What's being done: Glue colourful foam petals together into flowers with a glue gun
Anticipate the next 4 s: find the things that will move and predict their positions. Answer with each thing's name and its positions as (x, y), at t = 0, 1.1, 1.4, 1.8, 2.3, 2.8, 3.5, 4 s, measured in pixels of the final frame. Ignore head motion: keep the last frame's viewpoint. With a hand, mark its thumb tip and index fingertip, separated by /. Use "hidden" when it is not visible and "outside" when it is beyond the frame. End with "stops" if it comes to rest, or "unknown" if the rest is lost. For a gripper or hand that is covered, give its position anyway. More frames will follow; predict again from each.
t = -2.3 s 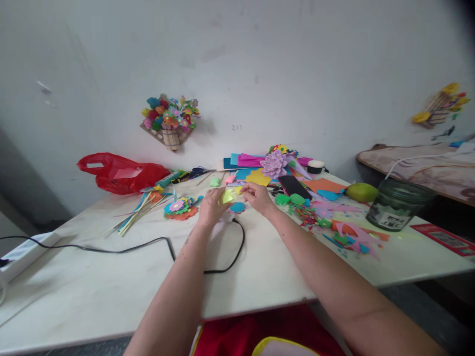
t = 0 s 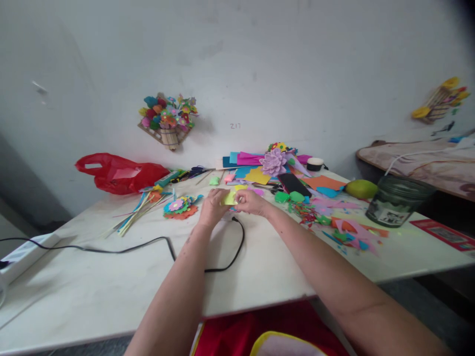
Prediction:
right hand: (234, 208)/(237, 203) (241, 193)/(245, 189) (243, 189)/(245, 192) (242, 190)/(247, 192) (243, 188)/(246, 191) (243, 188)/(245, 189) (242, 193)/(246, 194) (244, 189)/(248, 192)

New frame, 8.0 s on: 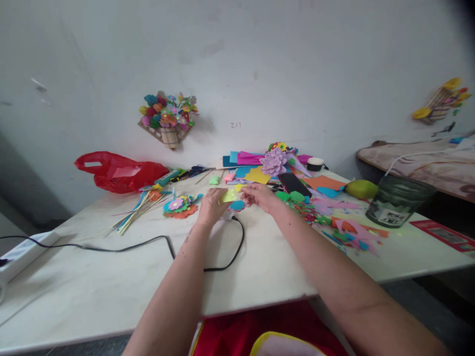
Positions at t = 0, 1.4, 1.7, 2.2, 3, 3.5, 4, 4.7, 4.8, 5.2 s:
small packet of yellow-green foam pieces: (230, 196) (231, 197) (231, 197) (232, 197) (232, 196) (232, 195) (236, 193) (270, 199) stops
small purple-pink foam flower: hidden hidden hidden hidden hidden (248, 193) (250, 192) (262, 188) (261, 188) (255, 190)
left hand: (231, 201)/(229, 191) (232, 203)/(229, 192) (232, 203)/(230, 193) (231, 203)/(231, 193) (231, 202)/(229, 192) (231, 201)/(229, 192) (234, 200)/(231, 189) (258, 205)/(256, 196) (260, 205)/(260, 195) (252, 189)/(252, 186)
right hand: (242, 190)/(243, 192) (239, 203)/(235, 201) (239, 206)/(236, 203) (240, 207)/(242, 204) (245, 190)/(246, 190) (246, 187)/(246, 189) (249, 182)/(253, 187) (262, 174)/(264, 180) (262, 174)/(264, 181) (256, 178)/(255, 186)

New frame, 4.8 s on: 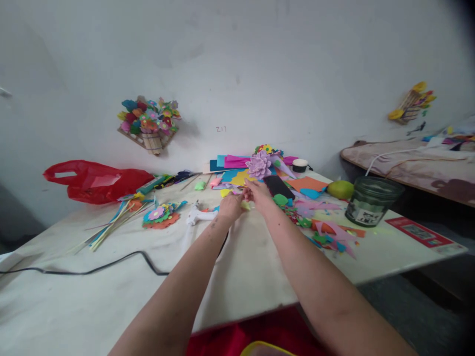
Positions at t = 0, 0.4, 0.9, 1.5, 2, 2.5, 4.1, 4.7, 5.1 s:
small purple-pink foam flower: (244, 193) (238, 195) (232, 196) (228, 197) (227, 197) (226, 199) (226, 192) stops
left hand: (245, 210)/(244, 199) (234, 194)/(235, 191) (233, 195)/(231, 189) (228, 195)/(226, 189) (228, 194)/(227, 189) (227, 195)/(226, 190) (223, 192)/(222, 189) (226, 197)/(222, 188) unknown
right hand: (244, 178)/(246, 186) (237, 183)/(237, 191) (231, 187)/(232, 192) (228, 190)/(227, 192) stops

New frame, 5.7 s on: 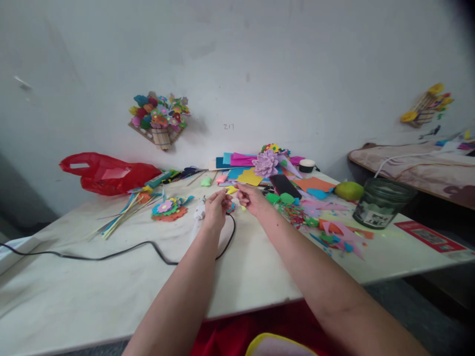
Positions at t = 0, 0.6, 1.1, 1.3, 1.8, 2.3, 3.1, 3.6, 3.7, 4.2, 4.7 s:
white hot glue gun: (201, 212) (201, 212) (201, 212) (201, 212) (201, 212) (201, 212) (201, 212) (201, 212) (201, 209) (199, 207) (199, 196)
left hand: (227, 190)/(228, 191) (226, 188)/(230, 196) (228, 188)/(231, 199) (220, 185)/(230, 195) (209, 181)/(216, 189) (207, 190)/(206, 195) (203, 201)/(197, 198) (206, 211)/(194, 200) (206, 213)/(194, 200) (203, 214)/(193, 202) (206, 199)/(199, 193)
right hand: (238, 184)/(235, 187) (235, 184)/(237, 191) (229, 190)/(229, 199) (233, 187)/(234, 191) (237, 185)/(237, 192) (234, 190)/(237, 195) (232, 195)/(235, 198) (234, 196)/(233, 197) (234, 196)/(232, 197) (241, 198)/(239, 200) (242, 206)/(238, 204)

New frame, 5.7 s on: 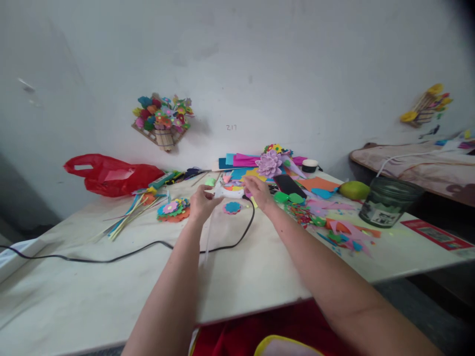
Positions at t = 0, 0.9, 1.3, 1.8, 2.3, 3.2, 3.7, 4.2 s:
white hot glue gun: (223, 192) (255, 181) (262, 178) (261, 180) (257, 182) (245, 189) (239, 193) (241, 190)
left hand: (223, 198)/(212, 189) (217, 196)/(215, 198) (239, 210)/(235, 205) (236, 210)/(235, 208) (233, 212)/(232, 207) (232, 212)/(233, 210) (232, 211)/(233, 210) (230, 207)/(231, 204)
right hand: (244, 181)/(240, 181) (245, 188)/(248, 186) (247, 184)/(250, 187) (245, 186)/(249, 190) (240, 189)/(244, 192) (240, 206)/(239, 201) (239, 205)/(237, 200) (238, 201)/(237, 198)

